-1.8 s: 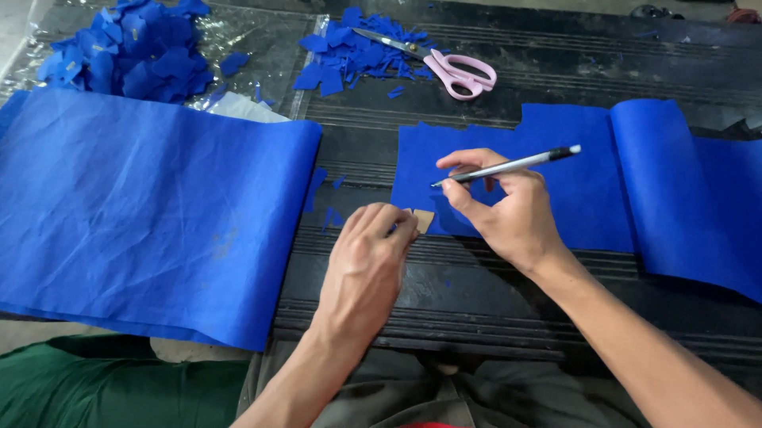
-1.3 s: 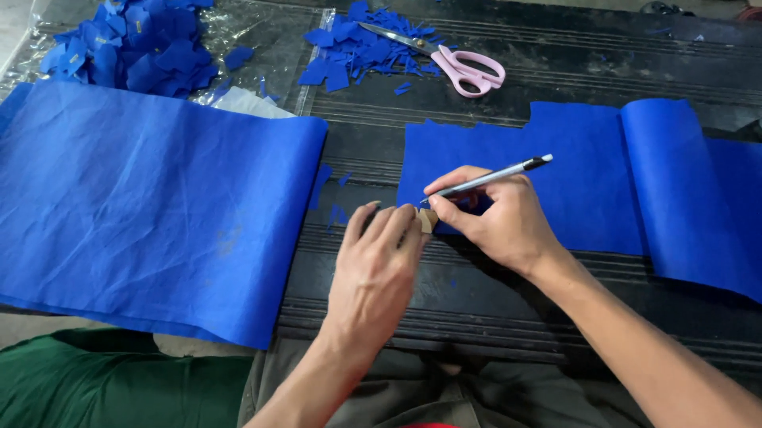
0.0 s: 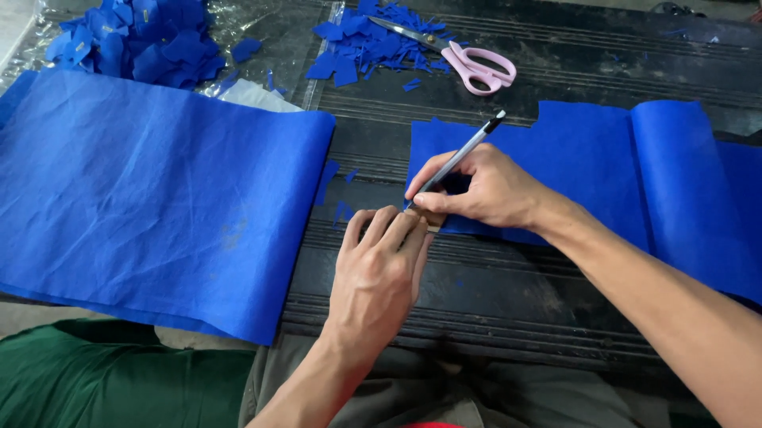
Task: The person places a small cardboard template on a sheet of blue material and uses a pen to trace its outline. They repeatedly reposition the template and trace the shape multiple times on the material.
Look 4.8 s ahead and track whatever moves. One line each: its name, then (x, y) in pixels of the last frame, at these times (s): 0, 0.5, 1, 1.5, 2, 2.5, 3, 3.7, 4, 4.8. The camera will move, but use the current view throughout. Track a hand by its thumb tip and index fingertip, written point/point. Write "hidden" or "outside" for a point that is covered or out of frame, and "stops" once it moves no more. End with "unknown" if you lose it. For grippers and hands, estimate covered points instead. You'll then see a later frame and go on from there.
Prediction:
silver and black pen: (455, 160) (460, 155) (454, 161) (463, 156) (471, 151) (517, 196) (500, 238) (455, 267) (441, 267) (424, 278)
left hand: (430, 232)/(427, 220) (430, 230)/(426, 220) (427, 232)/(427, 221) (428, 231)/(428, 220) (429, 232)/(429, 220) (430, 229)/(424, 226) (419, 204)/(423, 208) (418, 209)/(420, 192) (416, 208)/(419, 189) (414, 207)/(417, 186)
right hand: (417, 208)/(408, 197) (417, 204)/(409, 194) (412, 210)/(406, 200) (423, 202)/(414, 196) (430, 198)/(425, 193) (451, 186)/(442, 173) (441, 217)/(453, 195) (413, 237)/(428, 236) (411, 232)/(423, 241) (411, 238)/(395, 210)

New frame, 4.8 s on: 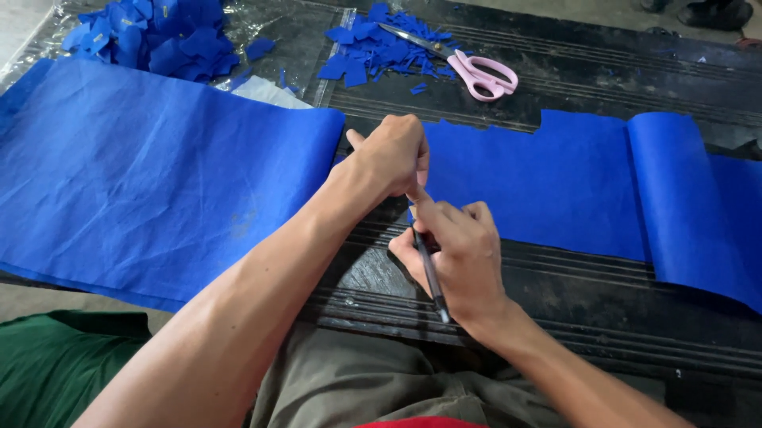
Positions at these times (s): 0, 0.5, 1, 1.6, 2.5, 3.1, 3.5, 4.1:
silver and black pen: (429, 267) (433, 255) (440, 262) (449, 271) (500, 239) (549, 226) (546, 234) (520, 227)
small cardboard template: (418, 212) (418, 212) (418, 212) (418, 212) (418, 212) (493, 195) (490, 207) (464, 202)
blue sheet with jagged cut edge: (599, 189) (599, 189) (599, 189) (599, 189) (599, 189) (599, 189) (592, 181) (583, 181)
left hand: (418, 203)/(421, 183) (416, 203)/(422, 187) (417, 203)/(420, 184) (425, 210)/(425, 188) (433, 185)/(437, 182) (412, 190)/(427, 193) (418, 191)/(422, 188) (404, 184)/(407, 180)
right hand: (416, 230)/(403, 200) (416, 221)/(425, 231) (413, 228)/(423, 232) (427, 231)/(446, 243) (450, 221)/(460, 207) (491, 205)/(514, 198) (494, 217)/(506, 206) (468, 215)/(478, 201)

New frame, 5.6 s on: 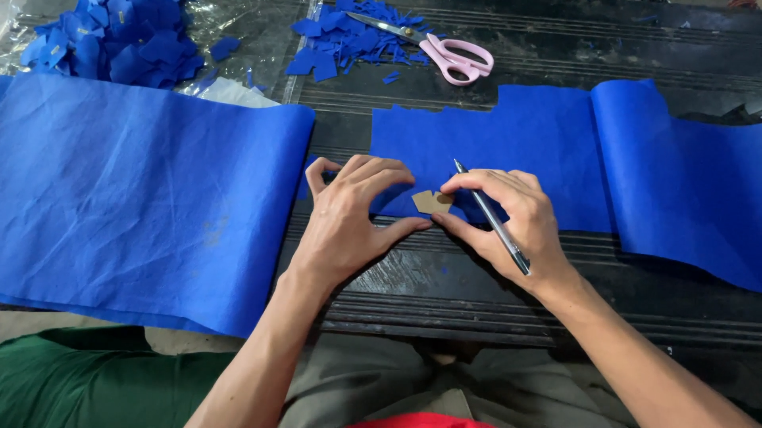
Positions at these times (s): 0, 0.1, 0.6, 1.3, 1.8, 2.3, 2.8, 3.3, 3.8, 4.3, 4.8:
left hand: (426, 227)/(413, 186) (426, 224)/(412, 190) (418, 222)/(414, 200) (413, 223)/(407, 194) (413, 224)/(411, 194) (413, 224)/(407, 197) (414, 221)/(410, 205) stops

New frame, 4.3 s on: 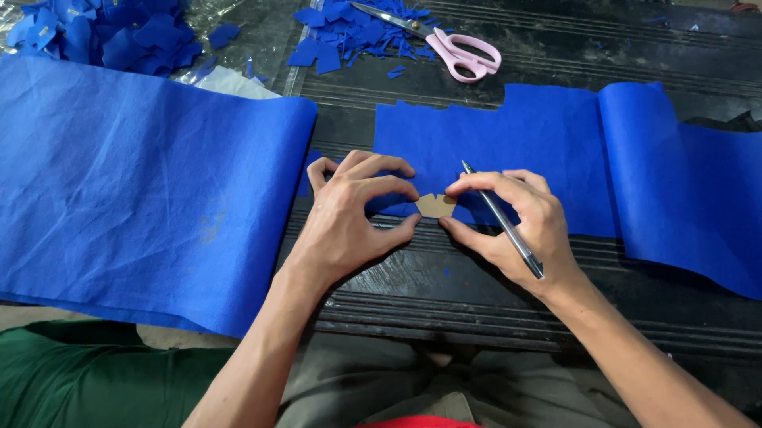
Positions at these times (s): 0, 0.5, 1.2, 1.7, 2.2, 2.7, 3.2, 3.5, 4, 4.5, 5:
left hand: (420, 220)/(415, 206) (419, 220)/(416, 204) (418, 218)/(419, 198) (434, 203)/(426, 197) (434, 207)/(427, 199) (437, 210)/(424, 167) (416, 170)/(413, 164) (425, 198)/(429, 193) (423, 206)/(426, 195) (422, 168)/(421, 167) (425, 205)/(431, 196)

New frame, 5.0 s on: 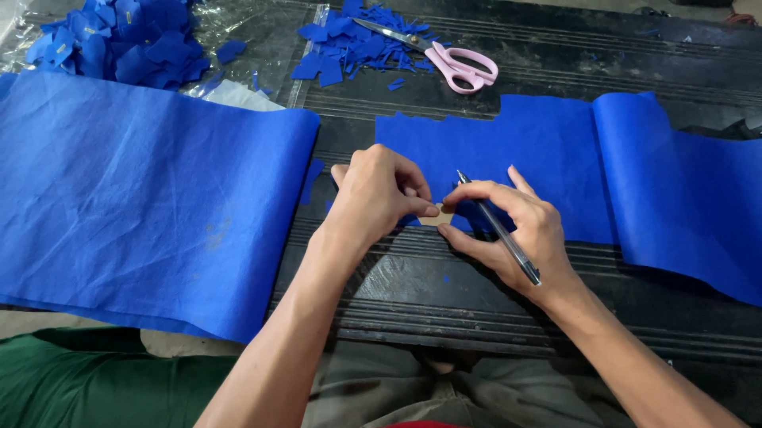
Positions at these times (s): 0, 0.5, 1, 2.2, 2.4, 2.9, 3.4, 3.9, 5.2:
silver and black pen: (499, 227) (498, 227) (501, 228) (554, 229) (542, 217) (540, 218) (528, 223) (517, 191) (520, 187)
right hand: (437, 229)/(447, 199) (435, 229)/(447, 199) (439, 221)/(448, 199) (515, 176)/(479, 159) (499, 189)/(489, 172) (461, 218)/(472, 197) (452, 226)/(473, 225) (460, 216)/(467, 214) (459, 211)/(463, 204)

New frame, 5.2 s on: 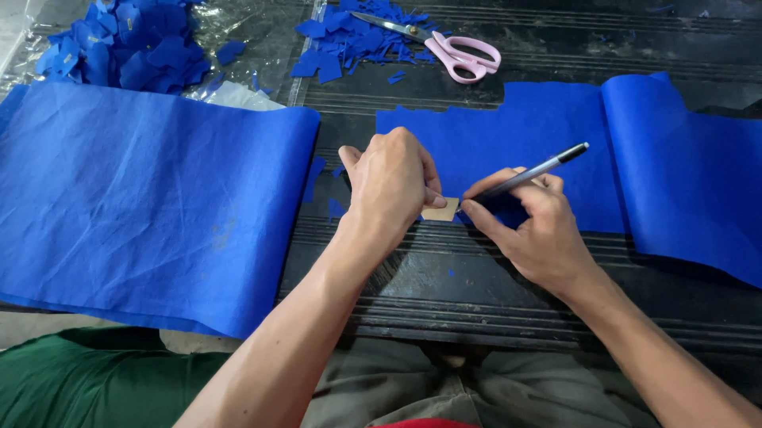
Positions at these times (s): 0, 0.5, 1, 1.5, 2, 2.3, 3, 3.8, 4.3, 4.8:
silver and black pen: (524, 177) (518, 182) (524, 171) (527, 176) (527, 174) (527, 178) (518, 189) (495, 212) (499, 213) (507, 214)
left hand: (436, 204)/(436, 200) (434, 205)/(435, 202) (432, 204)/(436, 201) (434, 204)/(436, 198) (431, 204)/(437, 200) (433, 204)/(438, 196) (431, 201)/(437, 199) (433, 209)/(419, 208) (425, 226)/(421, 204) (423, 222)/(422, 199)
right hand: (462, 203)/(466, 196) (459, 213)/(464, 204) (463, 198)/(466, 192) (464, 201)/(470, 195) (464, 195)/(468, 190) (465, 196)/(467, 190) (458, 215)/(461, 207) (452, 209)/(458, 189) (448, 211)/(458, 192) (456, 199)/(461, 188)

